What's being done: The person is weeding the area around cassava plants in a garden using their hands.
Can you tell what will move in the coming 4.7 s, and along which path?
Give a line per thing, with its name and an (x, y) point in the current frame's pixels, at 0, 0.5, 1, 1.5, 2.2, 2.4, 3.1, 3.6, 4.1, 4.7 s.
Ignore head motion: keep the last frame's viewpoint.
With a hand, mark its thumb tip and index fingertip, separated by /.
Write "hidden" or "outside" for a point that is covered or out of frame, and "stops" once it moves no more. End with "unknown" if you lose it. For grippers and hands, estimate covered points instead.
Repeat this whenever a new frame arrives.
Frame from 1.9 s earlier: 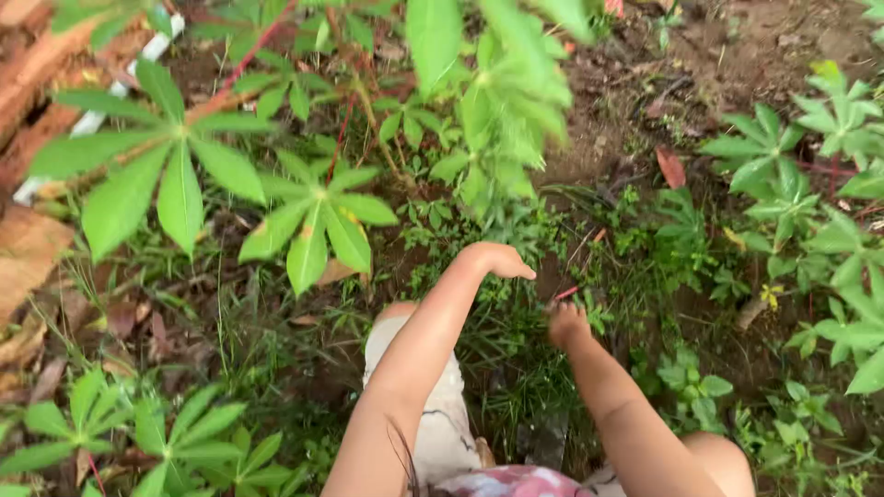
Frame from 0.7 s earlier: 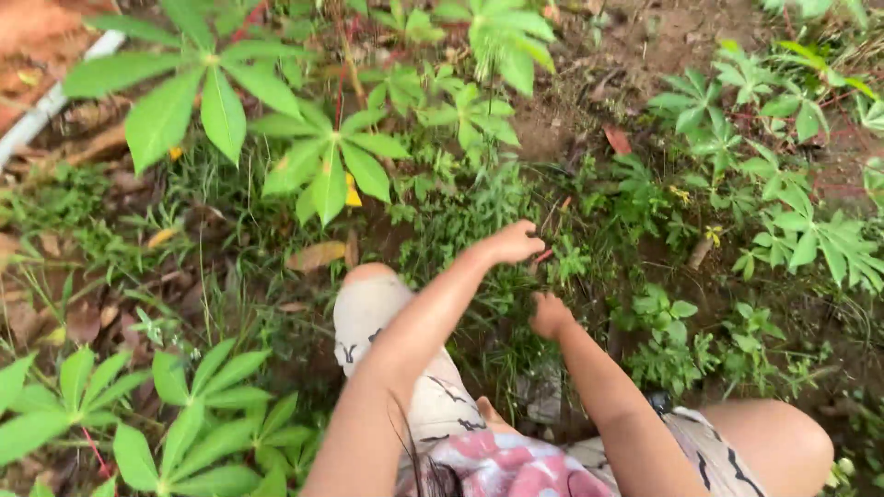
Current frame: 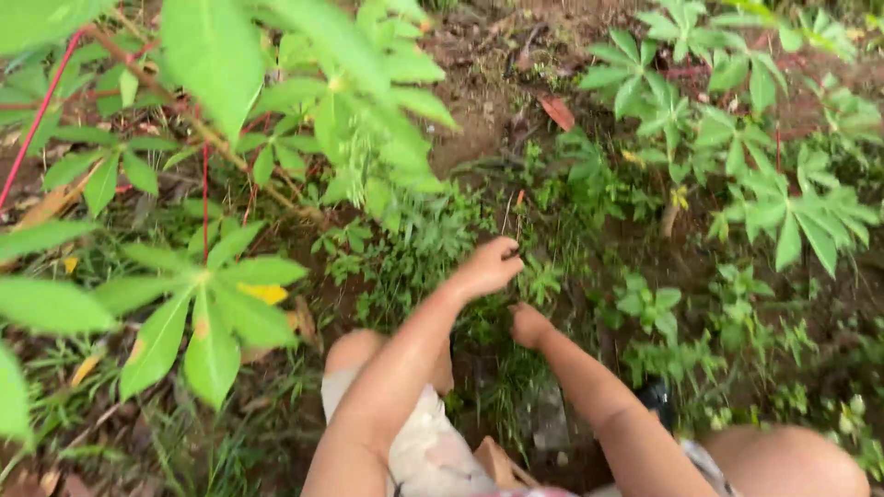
clump of thin grass: hidden (532, 359) (532, 359) (545, 361) (561, 351) (571, 358) (550, 381) (548, 404) (556, 363) (557, 379)
left hand: (519, 266)/(513, 251) (526, 252)/(516, 236) (529, 253)/(521, 236) (533, 260)/(524, 245) (541, 263)/(532, 250) (537, 265)/(528, 250) (531, 273)/(529, 261) (533, 280)/(533, 269) (538, 289)/(538, 278) (528, 311)/(524, 297)
right hand: (513, 331)/(509, 311) (509, 321)/(506, 300) (528, 322)/(528, 326) (558, 361)/(562, 360) (527, 366)/(526, 338) (547, 367)/(549, 338) (561, 399)/(561, 403) (560, 416)/(566, 423) (571, 375)/(564, 367) (547, 405)/(552, 410)

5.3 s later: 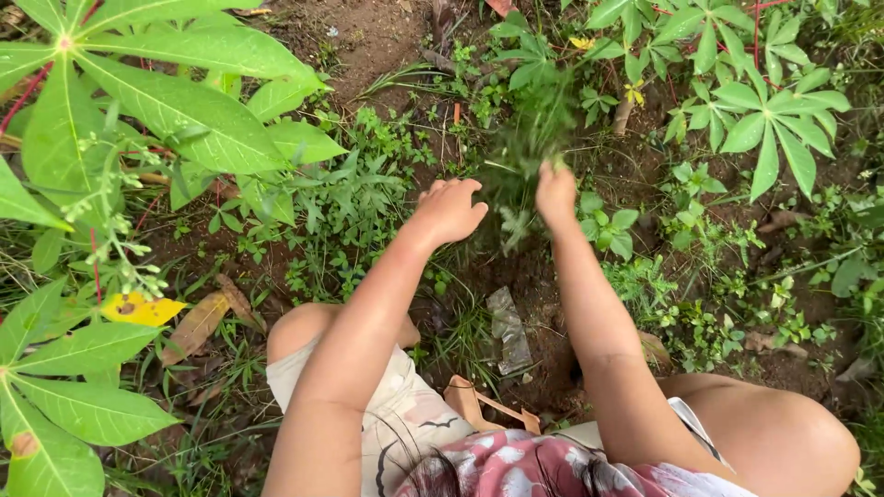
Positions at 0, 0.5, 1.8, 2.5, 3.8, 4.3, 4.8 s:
clump of thin grass: (532, 152) (527, 229) (557, 193) (582, 255) hidden hidden hidden
left hand: (484, 207)/(476, 185) (489, 211)/(482, 189) (563, 224)/(539, 226) (623, 199)/(607, 163) (629, 214)/(625, 186) (666, 201)/(659, 176) (636, 201)/(637, 177)
right hand: (546, 161)/(542, 165) (522, 260)/(524, 261) (564, 215)/(565, 219) (600, 296)/(605, 284) (613, 316)/(610, 316) (579, 271)/(583, 273) (576, 262)/(577, 256)

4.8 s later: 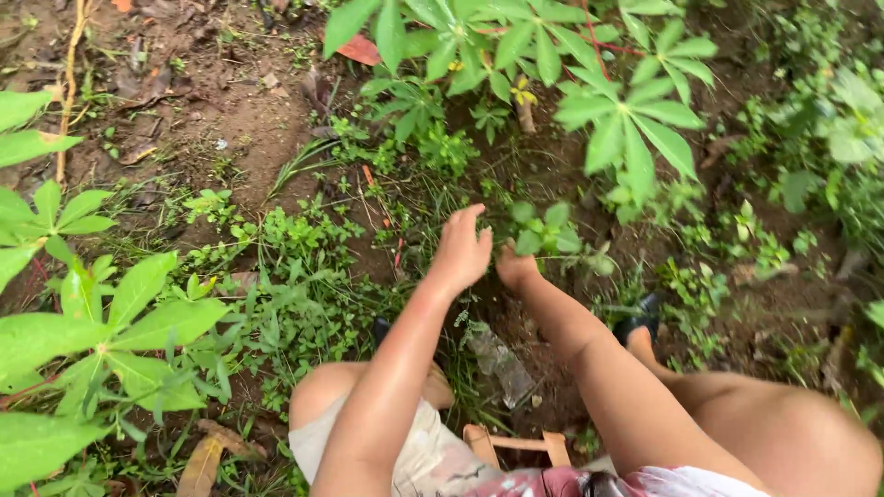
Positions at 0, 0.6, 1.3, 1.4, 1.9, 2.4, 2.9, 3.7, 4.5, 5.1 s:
broad-leaved weed: (543, 231) (545, 231) (524, 256) (509, 249) (486, 266) (469, 299) (449, 319) (443, 274) stops
handful of grass and small weeds: hidden hidden hidden hidden hidden hidden hidden (466, 188) (440, 142) (395, 159)
left hand: (487, 232)/(479, 204) (486, 220)/(490, 203) (485, 213)/(489, 197) (482, 206)/(487, 191) (484, 210)/(483, 191) (476, 214)/(468, 186) (418, 221)/(408, 193) (383, 238)/(381, 226) (337, 232)/(328, 222) (334, 226)/(321, 214)
right hand: (505, 268)/(504, 260) (518, 231)/(523, 231) (528, 264)/(527, 257) (514, 258)/(512, 245) (504, 268)/(508, 257) (413, 261)/(421, 241) (466, 283)/(465, 268) (467, 187)/(452, 175) (439, 142)/(445, 144) (377, 168)/(364, 153)

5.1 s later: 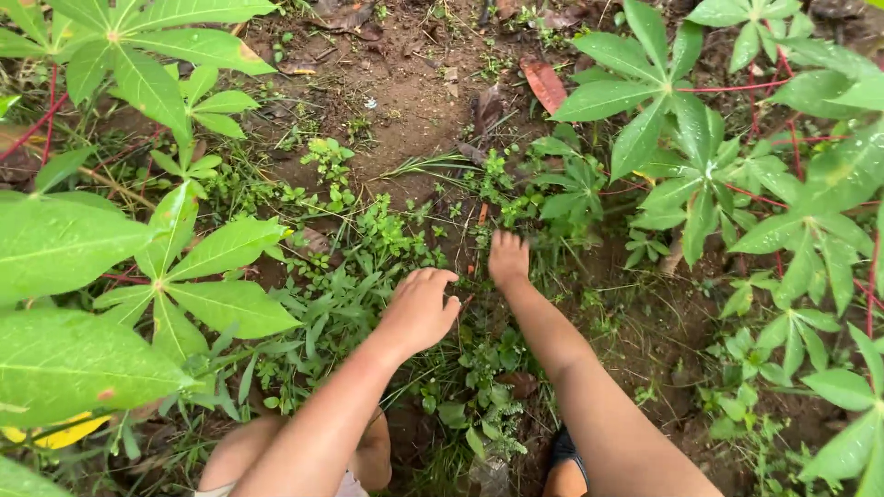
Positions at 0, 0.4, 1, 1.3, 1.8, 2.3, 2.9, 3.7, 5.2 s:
handful of grass and small weeds: (518, 255) (517, 262) (481, 218) (497, 207) (502, 259) (544, 220) (501, 254) (555, 263) (557, 205)
left hand: (455, 300)/(451, 274) (446, 294)/(443, 274) (442, 288)/(439, 265) (442, 295)/(438, 273) (434, 290)/(428, 263) (438, 291)/(432, 266) (431, 285)/(426, 262) (449, 283)/(447, 258) (464, 270)/(461, 253)
right hand: (498, 247)/(500, 226) (491, 253)/(492, 250) (454, 210)/(456, 207) (491, 204)/(500, 191) (482, 269)/(474, 263) (529, 202)/(538, 203) (511, 256)/(509, 250) (532, 255)/(540, 249) (554, 183)/(559, 179)

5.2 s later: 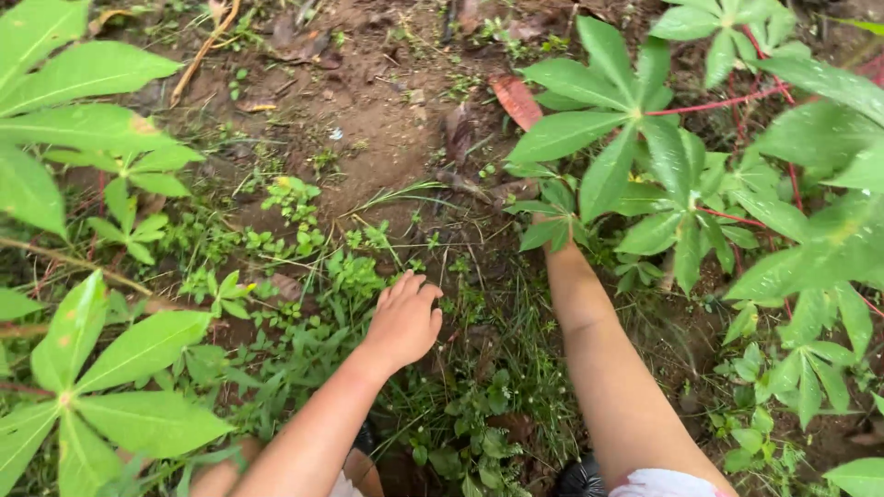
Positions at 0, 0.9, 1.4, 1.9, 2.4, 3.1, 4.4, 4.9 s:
handful of grass and small weeds: (550, 228) (380, 223) hidden hidden hidden hidden hidden hidden
tall narrow-leaved weed: (283, 366) (323, 275) (336, 246) (340, 255) (439, 229) (436, 281) (445, 417) (445, 417)
left hand: (436, 314)/(435, 294) (354, 337)/(343, 319) (357, 314)/(354, 300) (388, 309)/(385, 295) (362, 363)/(362, 351) (330, 466)/(337, 444) outside/(225, 484) (358, 412)/(367, 385)
right hand: (546, 205)/(553, 199) (379, 217)/(354, 185) (369, 210)/(378, 211) (343, 223)/(343, 219) (451, 229)/(453, 219) (465, 300)/(467, 274) (288, 375)/(297, 363) (180, 299)/(176, 275)

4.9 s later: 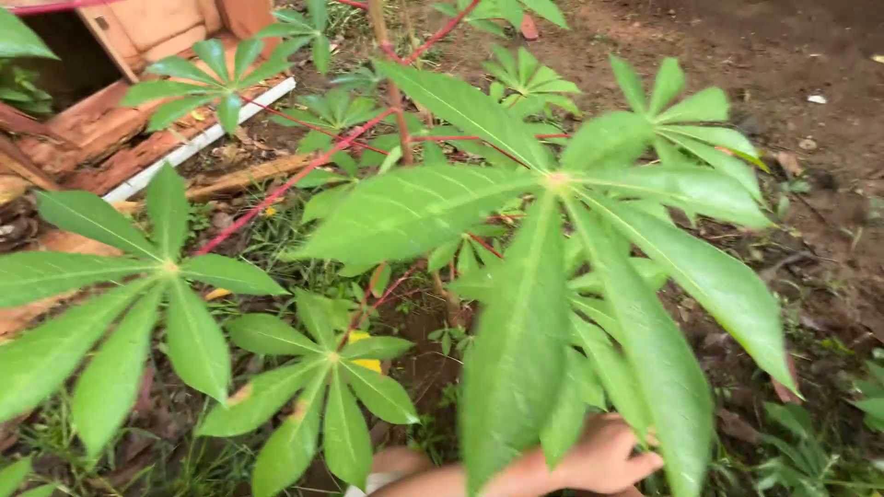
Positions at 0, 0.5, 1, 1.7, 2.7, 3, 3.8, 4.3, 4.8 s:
bunch of small leafy weeds: hidden hidden (487, 448) (487, 448) (479, 366) (494, 379) (535, 410) outside outside
left hand: (657, 464)/(661, 449) (551, 426)/(561, 397) (485, 390)/(493, 370) (453, 362)/(461, 347) (470, 419)/(472, 393) (483, 403)/(487, 393) (490, 419)/(481, 401) (502, 431)/(496, 413) (486, 437)/(478, 415)
right hand: (492, 316)/(493, 300) (500, 390)/(508, 379) (571, 464)/(570, 452) (701, 490)/(704, 478) (492, 344)/(493, 329) (506, 332)/(513, 318) (520, 401)/(520, 401) (651, 465)/(660, 476) (633, 495)/(687, 475)

